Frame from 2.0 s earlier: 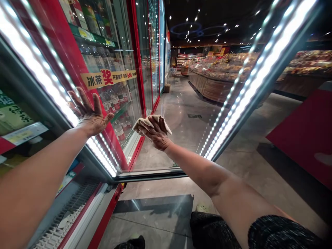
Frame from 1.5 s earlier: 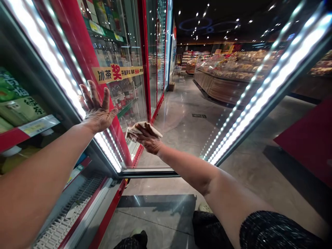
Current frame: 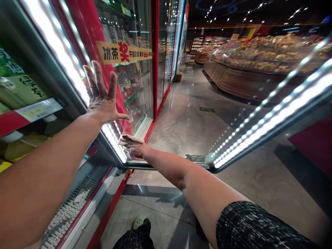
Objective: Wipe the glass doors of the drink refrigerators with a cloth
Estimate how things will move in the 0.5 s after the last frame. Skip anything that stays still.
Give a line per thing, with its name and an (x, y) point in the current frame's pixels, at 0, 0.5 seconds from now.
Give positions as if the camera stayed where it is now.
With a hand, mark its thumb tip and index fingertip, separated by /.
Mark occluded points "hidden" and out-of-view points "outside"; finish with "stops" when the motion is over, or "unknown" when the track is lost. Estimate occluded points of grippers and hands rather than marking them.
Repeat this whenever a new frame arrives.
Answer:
beige cleaning cloth: (131, 140) (142, 140)
left hand: (131, 114)/(118, 96) (134, 116)/(113, 80)
right hand: (127, 146)/(117, 144) (139, 149)/(130, 147)

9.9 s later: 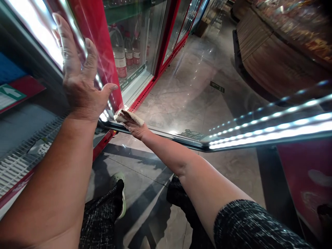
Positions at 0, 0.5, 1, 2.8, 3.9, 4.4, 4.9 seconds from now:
beige cleaning cloth: (128, 118) (119, 118) (134, 129) (193, 141) (201, 143) (223, 134) (199, 135)
red-framed glass refrigerator door: (182, 48) (175, 56) (178, 55) (190, 40) (194, 33) (194, 28) (188, 23)
left hand: (116, 88)/(92, 36) (115, 88)/(90, 33) (115, 87)/(90, 34) (139, 96)/(103, 65) (143, 108)/(115, 85) (143, 114)/(126, 102) (138, 118)/(109, 101)
right hand: (128, 121)/(121, 113) (120, 120)/(113, 116) (138, 136)/(132, 136) (195, 133)/(197, 132) (204, 132)/(202, 131) (215, 131)/(222, 128) (198, 130)/(207, 126)

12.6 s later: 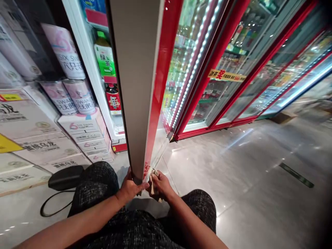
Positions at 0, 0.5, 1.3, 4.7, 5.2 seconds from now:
beige cleaning cloth: (154, 183) (147, 184) (121, 159) (130, 131) (124, 133)
red-framed glass refrigerator door: (174, 62) (152, 53) hidden (138, 88) (138, 88)
left hand: (148, 180)/(143, 168) (121, 148)/(114, 146) unknown
right hand: (151, 174)/(152, 178) (143, 175)/(146, 180) (117, 151)/(123, 157) (133, 133)/(128, 133) (128, 135)/(123, 136)

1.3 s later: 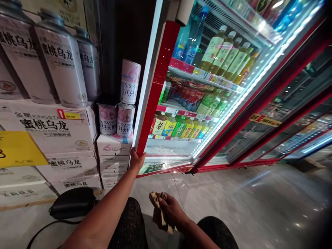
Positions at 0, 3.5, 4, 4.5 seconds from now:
beige cleaning cloth: (161, 210) (152, 156) (146, 158) (133, 155)
right hand: (157, 197)/(160, 204) (155, 160)/(150, 159) (150, 162)/(145, 161) (135, 159)/(130, 157)

